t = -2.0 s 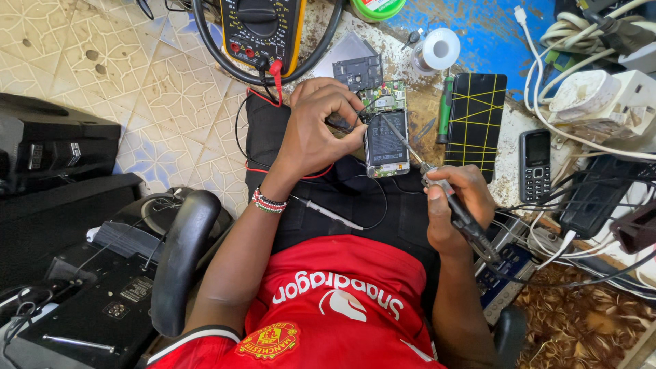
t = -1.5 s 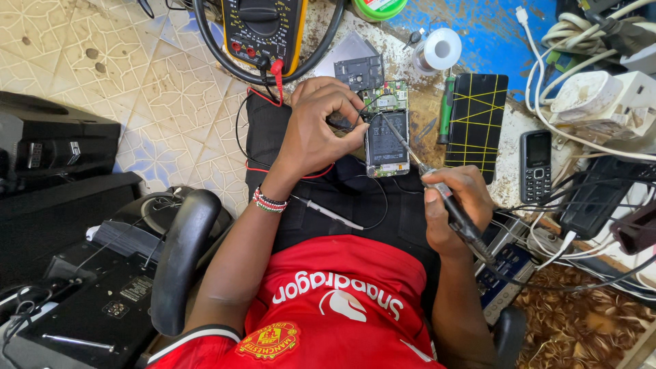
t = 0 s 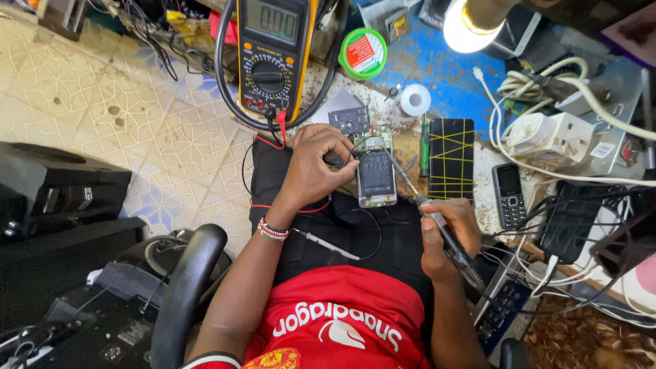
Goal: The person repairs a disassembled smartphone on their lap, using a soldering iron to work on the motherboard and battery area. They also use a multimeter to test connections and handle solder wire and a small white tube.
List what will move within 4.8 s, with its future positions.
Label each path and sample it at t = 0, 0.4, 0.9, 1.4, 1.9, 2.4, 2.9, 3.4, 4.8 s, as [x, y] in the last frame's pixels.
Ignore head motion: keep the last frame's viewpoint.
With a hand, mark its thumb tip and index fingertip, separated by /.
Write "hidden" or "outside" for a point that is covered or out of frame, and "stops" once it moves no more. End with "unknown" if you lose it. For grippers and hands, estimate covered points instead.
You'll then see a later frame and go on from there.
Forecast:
soldering iron: [433, 214] [437, 223] [446, 230] [451, 235] [447, 227] [454, 217] [462, 238] [459, 235] [426, 214]
thin black wire lead: [352, 158] [351, 160] [352, 159] [352, 162] [334, 171] [334, 171] [334, 171] [339, 174] [386, 215]
left hand: [357, 164]/[349, 163] [355, 166]/[342, 166] [356, 163]/[346, 161] [354, 165]/[347, 164] [262, 154]/[283, 126] outside [335, 170]/[328, 149] [339, 185]/[333, 181] [382, 223]/[381, 216]
right hand: [432, 215]/[422, 210] [434, 225]/[425, 215] [442, 233]/[434, 222] [448, 238]/[440, 225] [448, 232]/[442, 218] [451, 220]/[446, 210] [459, 242]/[454, 229] [457, 237]/[455, 227] [403, 220]/[417, 206]

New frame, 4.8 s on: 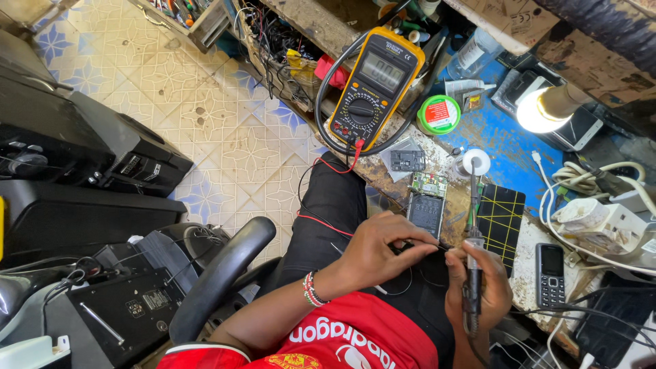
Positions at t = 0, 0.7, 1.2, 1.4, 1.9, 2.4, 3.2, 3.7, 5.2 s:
soldering iron: [475, 256] [473, 260] [470, 261] [465, 263] [466, 266] [466, 262] [541, 318] [520, 308] [511, 318]
thin black wire lead: [437, 246] [439, 252] [437, 252] [434, 251] [432, 255] [435, 259] [406, 222] [420, 225] [421, 225]
left hand: [435, 249]/[435, 243] [440, 257]/[441, 249] [439, 256]/[433, 254] [436, 254]/[432, 257] [434, 260]/[427, 261] [437, 265]/[433, 262] [411, 222]/[407, 220] [418, 227]/[416, 224] [419, 227]/[416, 224]
right hand: [451, 256]/[467, 246] [451, 263]/[466, 251] [446, 263]/[464, 252] [439, 262]/[459, 256] [443, 266]/[460, 260] [447, 268]/[459, 256] [551, 337]/[549, 313] [534, 322]/[523, 299] [521, 338]/[512, 314]

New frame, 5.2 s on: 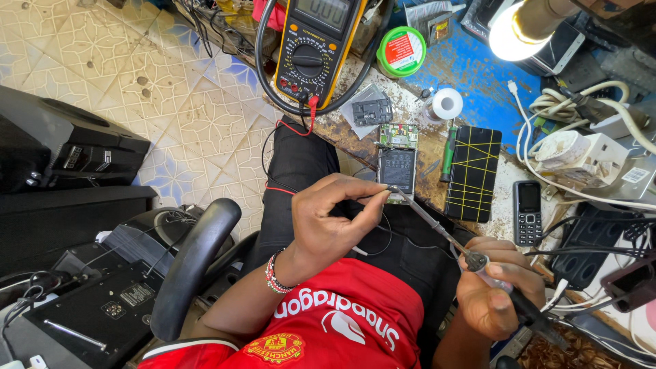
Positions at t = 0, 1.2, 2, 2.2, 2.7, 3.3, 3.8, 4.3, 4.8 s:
soldering iron: [490, 274] [458, 222] [475, 221] [468, 216] [465, 217] [463, 216] [462, 217] [473, 222] [488, 229]
thin black wire lead: [387, 191] [416, 208] [403, 148] stops
left hand: [385, 193]/[381, 191] [415, 208]/[413, 200] [401, 152]/[403, 148] stops
right hand: [500, 294]/[491, 269] [436, 215]/[454, 210] [476, 219]/[472, 202] [472, 214]/[466, 197] [463, 211]/[458, 195] [461, 211]/[456, 197] [460, 211]/[457, 197] [473, 219]/[467, 204] [489, 221]/[479, 204]

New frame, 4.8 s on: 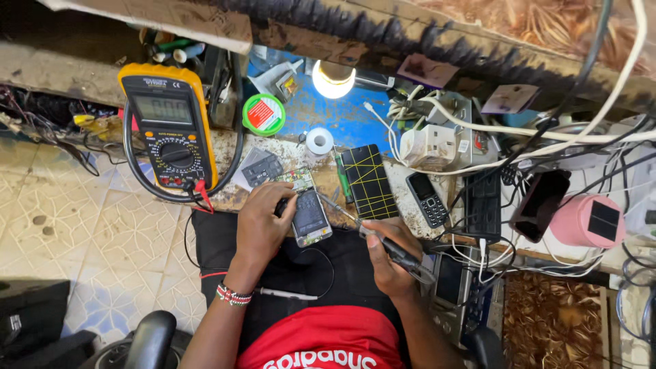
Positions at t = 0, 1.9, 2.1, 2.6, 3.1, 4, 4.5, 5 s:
thin black wire lead: [293, 195] [271, 209] [271, 209] [271, 209] [269, 212] [272, 203] stops
left hand: [296, 195]/[296, 195] [258, 203]/[260, 199] [237, 203]/[239, 200] [255, 216]/[254, 207] [268, 214]/[260, 199] [267, 201]/[266, 197] stops

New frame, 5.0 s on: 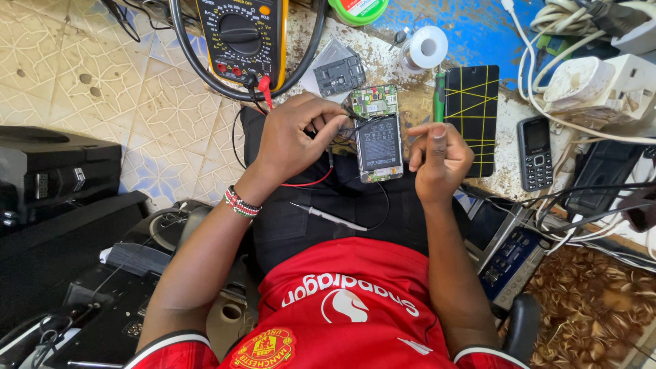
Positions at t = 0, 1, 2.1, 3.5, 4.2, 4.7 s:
right hand: [441, 127]/[410, 135] [434, 127]/[406, 135] [431, 127]/[405, 135] [427, 128]/[402, 134] [385, 165]/[382, 147] [390, 168]/[380, 144]

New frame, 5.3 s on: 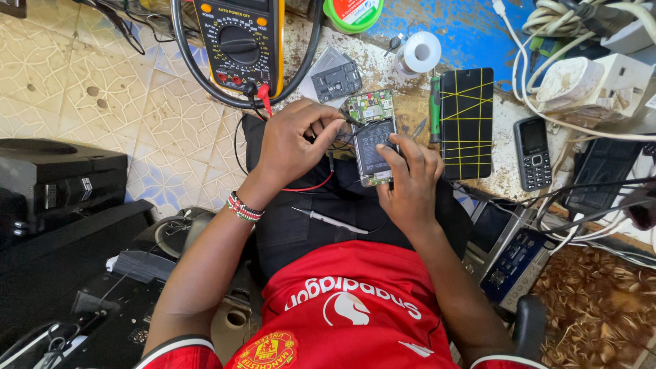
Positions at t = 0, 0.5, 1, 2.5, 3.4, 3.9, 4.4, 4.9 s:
thin black wire lead: [344, 122] [345, 117] [343, 117] [344, 117] [357, 115] [365, 115] [365, 112] [364, 110]
left hand: [341, 121]/[341, 118] [342, 121]/[342, 116] [340, 121]/[341, 116] [340, 120]/[340, 116] [357, 117]/[363, 103] [357, 114]/[360, 112] [354, 113]/[352, 112] [347, 109]/[350, 112]
right hand: [389, 166]/[378, 144] [387, 168]/[375, 148] [387, 159]/[374, 143] [392, 162]/[390, 141] [410, 149]/[420, 134] [400, 123]/[393, 116] [380, 117]/[377, 115] [372, 111]/[369, 115]

